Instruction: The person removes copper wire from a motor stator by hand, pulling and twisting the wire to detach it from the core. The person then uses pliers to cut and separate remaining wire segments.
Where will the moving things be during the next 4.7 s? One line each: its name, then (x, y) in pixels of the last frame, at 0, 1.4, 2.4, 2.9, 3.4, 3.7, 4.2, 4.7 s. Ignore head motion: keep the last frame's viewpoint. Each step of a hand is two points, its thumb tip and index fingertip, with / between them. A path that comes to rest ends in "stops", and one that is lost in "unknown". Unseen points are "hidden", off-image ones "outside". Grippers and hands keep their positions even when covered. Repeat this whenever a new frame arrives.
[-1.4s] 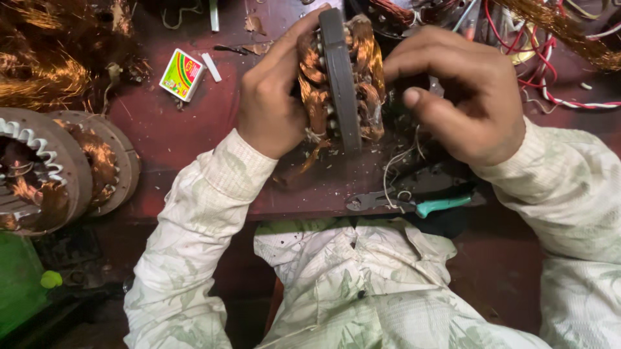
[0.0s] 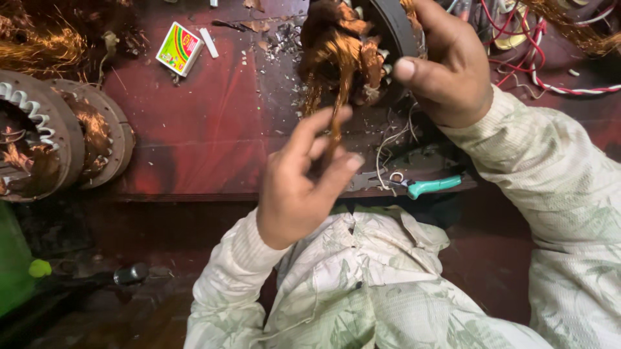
grey motor stator with copper windings: (364, 50) (368, 55) (362, 55) (353, 55) (319, 75) (309, 103) (314, 120) (326, 118)
left hand: (346, 156)/(332, 113) (335, 140)/(323, 96) (309, 209)/(292, 183) (296, 206)/(279, 198) (298, 86)/(277, 9) (318, 81)/(311, 28) (332, 103)/(342, 51) (337, 99)/(348, 59)
right hand: (404, 64)/outside (404, 52)/(391, 30) (384, 47)/(384, 35) (367, 64)/(377, 32) (370, 123)/(354, 62) (406, 45)/(396, 35) (349, 113)/(361, 51) (332, 106)/(339, 39)

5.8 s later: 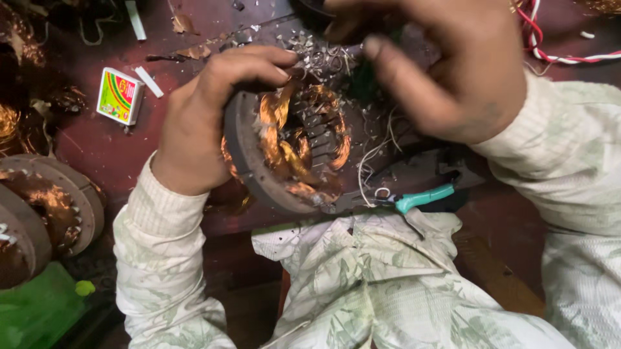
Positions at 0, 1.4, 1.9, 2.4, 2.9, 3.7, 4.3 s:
left hand: (289, 120)/(273, 73) (290, 119)/(277, 61) (288, 123)/(281, 68) (290, 129)/(284, 73) stops
right hand: (386, 47)/(354, 24) (333, 91)/(341, 79) (349, 96)/(360, 84) (370, 83)/(369, 73) (399, 124)/(346, 101) (387, 140)/(358, 128) (349, 114)/(345, 86)

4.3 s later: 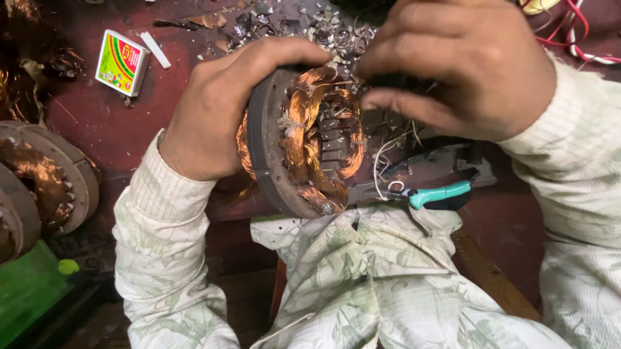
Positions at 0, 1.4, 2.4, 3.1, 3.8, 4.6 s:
left hand: (309, 112)/(311, 57) (303, 112)/(306, 64) (305, 114)/(308, 63) (305, 110)/(305, 57) (306, 113)/(312, 57) (314, 126)/(309, 56)
right hand: (374, 104)/(373, 72) (388, 95)/(386, 80) (355, 121)/(347, 96) (338, 106)/(336, 78) (346, 111)/(348, 93) (409, 82)/(409, 57)

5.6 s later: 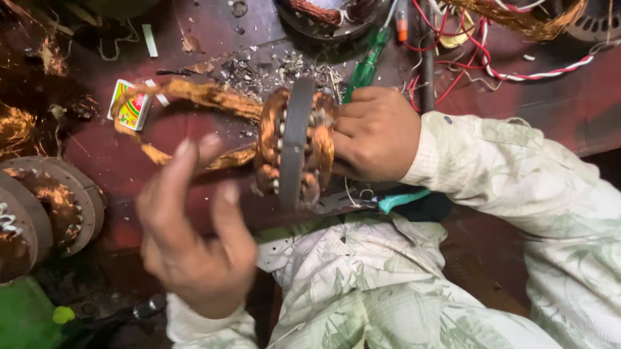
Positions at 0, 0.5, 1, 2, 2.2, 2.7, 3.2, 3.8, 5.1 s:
grey motor stator with copper windings: (296, 143) (288, 124) (310, 146) (293, 140) (288, 138) (297, 144) (289, 142) (289, 148) (285, 131)
left hand: (249, 171)/(199, 133) (290, 186)/(260, 129) (304, 206)/(279, 148) (296, 213)/(272, 152) (293, 209)/(268, 150) (303, 219)/(273, 155) (294, 216)/(265, 154) (289, 229)/(260, 161) (301, 211)/(273, 154)
right hand: (330, 165)/(336, 141) (328, 156)/(332, 140) (345, 165)/(350, 137) (346, 160)/(351, 139) (343, 159)/(340, 135) (346, 167)/(339, 138) (331, 159)/(326, 129) (355, 160)/(330, 137) (340, 146)/(338, 128)

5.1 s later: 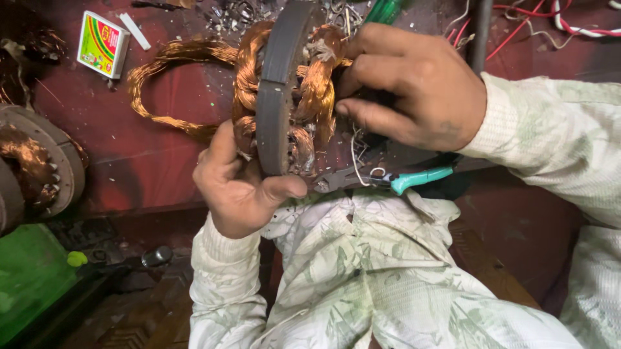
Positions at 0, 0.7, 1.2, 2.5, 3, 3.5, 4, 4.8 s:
grey motor stator with copper windings: (285, 92) (292, 92) (292, 83) (275, 85) (277, 67) (282, 79) (283, 96) (276, 73)
left hand: (303, 192)/(271, 120) (249, 119)/(253, 91) (302, 107)/(286, 40) (286, 117)/(278, 68) (296, 105)/(272, 46) (296, 113)/(287, 58) (260, 131)/(267, 105) (289, 68)/outside
right hand: (353, 112)/(351, 89) (346, 108)/(342, 73) (332, 107)/(342, 72) (329, 102)/(327, 69) (339, 98)/(345, 62) (346, 104)/(353, 65) (353, 105)/(350, 70) (362, 101)/(348, 80)

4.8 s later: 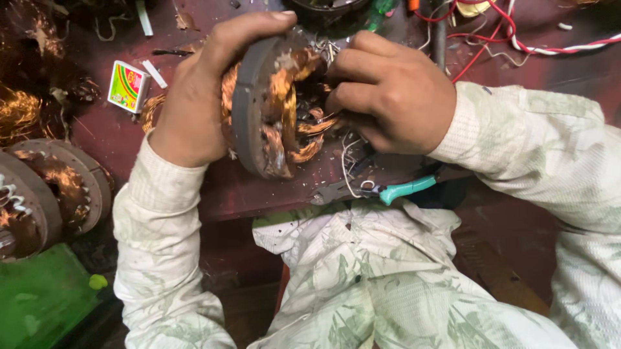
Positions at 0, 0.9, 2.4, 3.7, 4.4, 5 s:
grey motor stator with copper windings: (274, 105) (278, 139) (288, 140) (303, 143) (293, 145) (302, 149)
left hand: (283, 101)/(269, 28) (296, 123)/(284, 66) (311, 127)/(279, 69) (307, 132)/(289, 71) (302, 132)/(295, 67) (294, 143)/(270, 62)
right hand: (349, 124)/(334, 108) (334, 123)/(317, 98) (323, 128)/(315, 99) (346, 130)/(336, 107) (342, 125)/(332, 105) (350, 138)/(345, 119)

